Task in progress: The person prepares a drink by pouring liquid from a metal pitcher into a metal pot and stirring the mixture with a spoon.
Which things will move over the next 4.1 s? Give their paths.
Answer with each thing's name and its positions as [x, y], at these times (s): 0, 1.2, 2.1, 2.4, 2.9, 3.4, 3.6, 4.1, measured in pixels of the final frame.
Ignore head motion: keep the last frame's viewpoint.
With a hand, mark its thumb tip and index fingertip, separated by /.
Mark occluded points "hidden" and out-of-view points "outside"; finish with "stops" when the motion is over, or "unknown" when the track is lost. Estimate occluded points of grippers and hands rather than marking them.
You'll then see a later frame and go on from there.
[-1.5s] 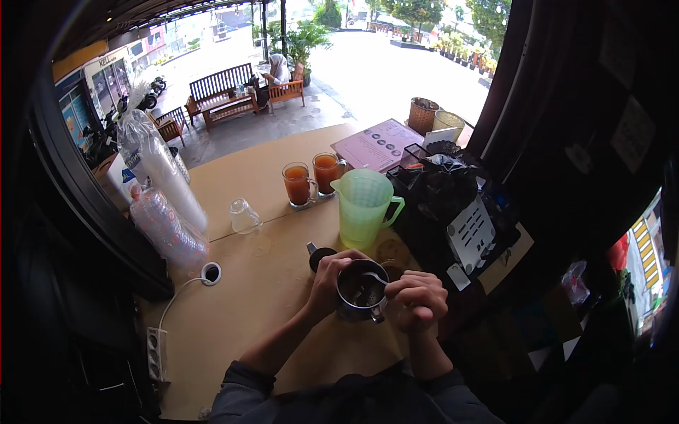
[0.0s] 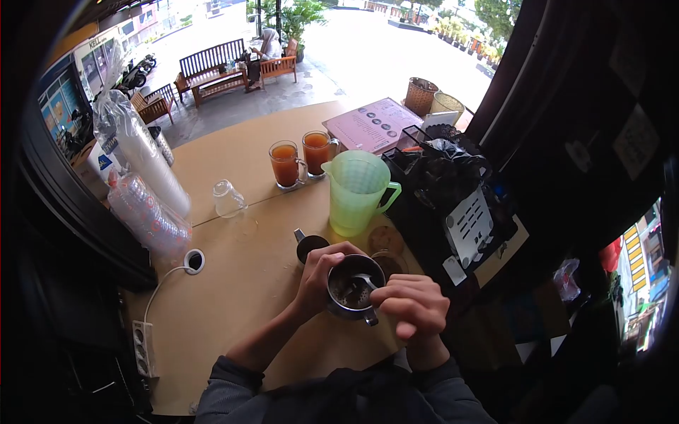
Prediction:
metal spoon: [375, 288] [375, 263] [367, 269] [368, 271] [381, 278] [386, 282] [384, 288] [387, 290]
left hand: [339, 252]/[365, 261] [339, 252]/[367, 262] [340, 252]/[366, 261] [341, 251]/[367, 261] [341, 251]/[367, 261] [341, 251]/[367, 260] [340, 253]/[367, 257] [300, 220]/[305, 225]
right hand: [402, 345]/[384, 303] [382, 272]/[384, 277] [424, 302]/[388, 285] [418, 319]/[385, 289] [425, 330]/[392, 296] [440, 323]/[403, 302] [437, 325]/[398, 303] [447, 323]/[406, 300]

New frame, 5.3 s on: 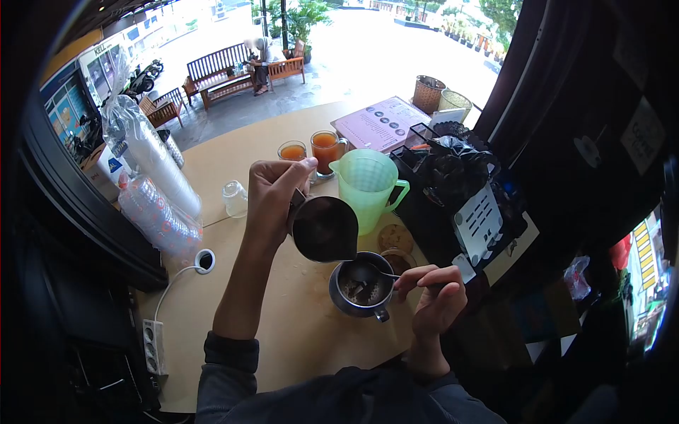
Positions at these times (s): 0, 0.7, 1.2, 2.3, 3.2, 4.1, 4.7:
metal spoon: [398, 277] [413, 287] hidden [395, 276] [393, 282] [395, 310] [394, 307]
small metal pitcher: [323, 227] [348, 249] [355, 247] [313, 240] [318, 267] stops
left hand: [308, 156]/[283, 194] [357, 196]/[323, 221] [362, 202]/[328, 217] [302, 197]/[290, 215] [318, 240]/[312, 252] stops
right hand: [459, 289]/[420, 281] [490, 299]/[451, 285] unknown

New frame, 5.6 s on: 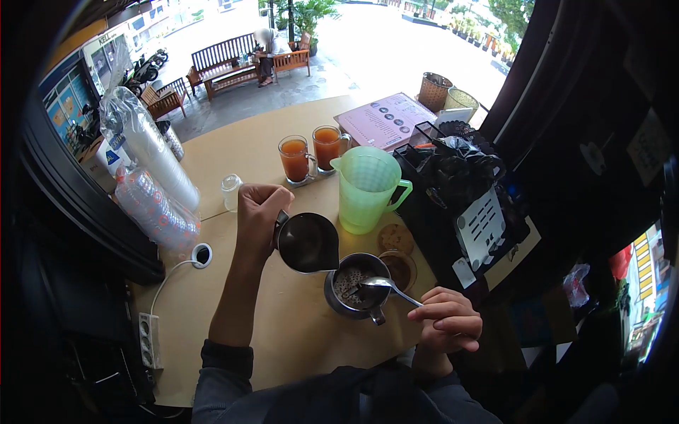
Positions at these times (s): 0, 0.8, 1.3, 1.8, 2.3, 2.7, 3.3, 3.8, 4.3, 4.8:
metal spoon: [410, 300] [403, 301] [404, 303] [403, 304] [401, 308] [402, 310] [400, 310] [402, 310] [407, 299] [387, 293]
small metal pitcher: [307, 242] [332, 250] [344, 254] [346, 259] [342, 261] [346, 263] [346, 263] [350, 264] [309, 236] [313, 261]
left hand: [288, 192]/[288, 209] [329, 198]/[320, 216] [349, 201]/[337, 220] [353, 211]/[339, 223] [348, 214]/[336, 227] [355, 212]/[342, 226] [352, 212]/[339, 228] [360, 215]/[350, 228] [296, 193]/[293, 210] [310, 231]/[302, 245]
right hand: [479, 352]/[439, 318] [469, 353]/[427, 319] [471, 356]/[428, 322] [472, 356]/[429, 322] [472, 360]/[428, 326] [475, 362]/[432, 329] [469, 372]/[423, 334] [472, 370]/[427, 330] [473, 362]/[432, 320] [434, 337]/[399, 304]

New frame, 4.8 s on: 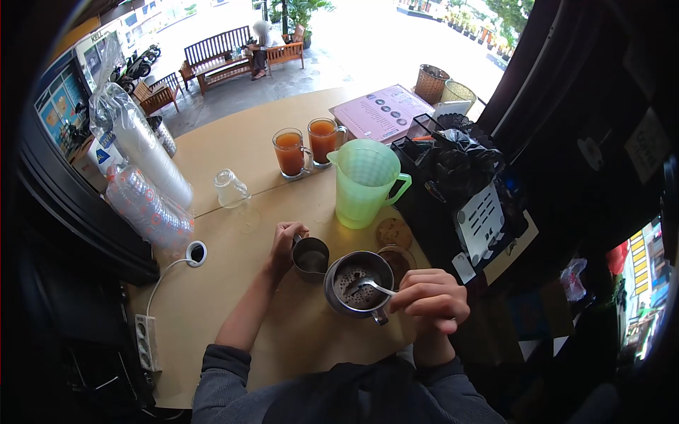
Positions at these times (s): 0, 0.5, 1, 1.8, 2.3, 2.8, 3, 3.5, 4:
metal spoon: [390, 294] [388, 304] [390, 290] [388, 289] [396, 282] [395, 278] [384, 288] [376, 298] [393, 280]
right hand: [440, 339]/[403, 304] [415, 364]/[398, 319] [464, 311]/[411, 295] [454, 329]/[407, 303] [465, 309]/[417, 296] [467, 295]/[417, 294] [457, 310]/[406, 299] [421, 353]/[390, 317] [462, 311]/[406, 300]

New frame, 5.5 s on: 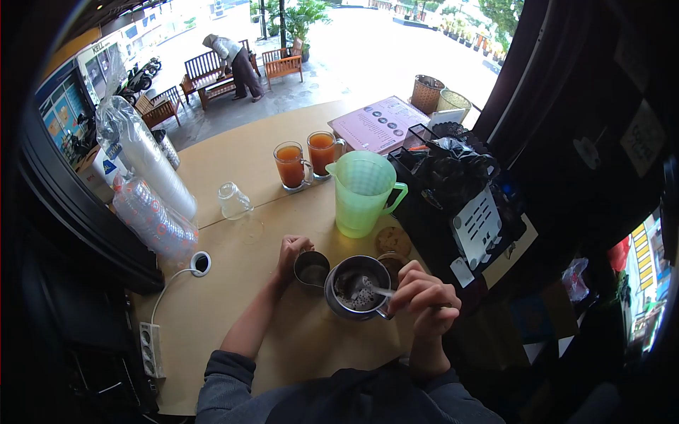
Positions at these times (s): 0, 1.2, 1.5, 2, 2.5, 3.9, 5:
metal spoon: [390, 294] [404, 284] [407, 287] [411, 294] [409, 297] [399, 246] [387, 291]
small metal pitcher: [311, 270] [318, 243] [324, 249] [341, 256] [353, 248] [358, 254] [355, 257]
left hand: [310, 242]/[306, 255] [297, 186]/[297, 213] [314, 192]/[306, 219] [337, 199]/[323, 223] [355, 201]/[335, 223] [356, 203]/[344, 222] [353, 207]/[342, 222]
right hand: [460, 317]/[410, 304] [478, 314]/[428, 296] [480, 315]/[433, 297] [477, 325]/[438, 300] [449, 346]/[430, 303] [459, 182]/[426, 208] [418, 342]/[400, 306]

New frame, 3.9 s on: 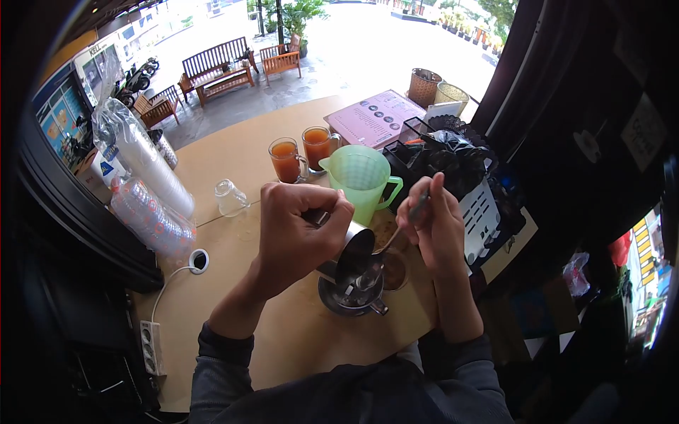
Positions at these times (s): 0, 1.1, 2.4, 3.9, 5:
metal spoon: [390, 241] [375, 287] [377, 283] [375, 282] [443, 287]
small metal pitcher: [346, 249] [343, 252] [317, 250] [298, 263] [298, 265]
left hand: [343, 198]/[332, 217] [340, 202]/[330, 217] [293, 193]/[297, 217] [292, 234]/[284, 245] [287, 237]/[285, 250]
right hand: [452, 175]/[418, 202] [405, 341]/[389, 302] [443, 314]/[397, 297] [443, 289]/[398, 289] [512, 304]/[488, 297]

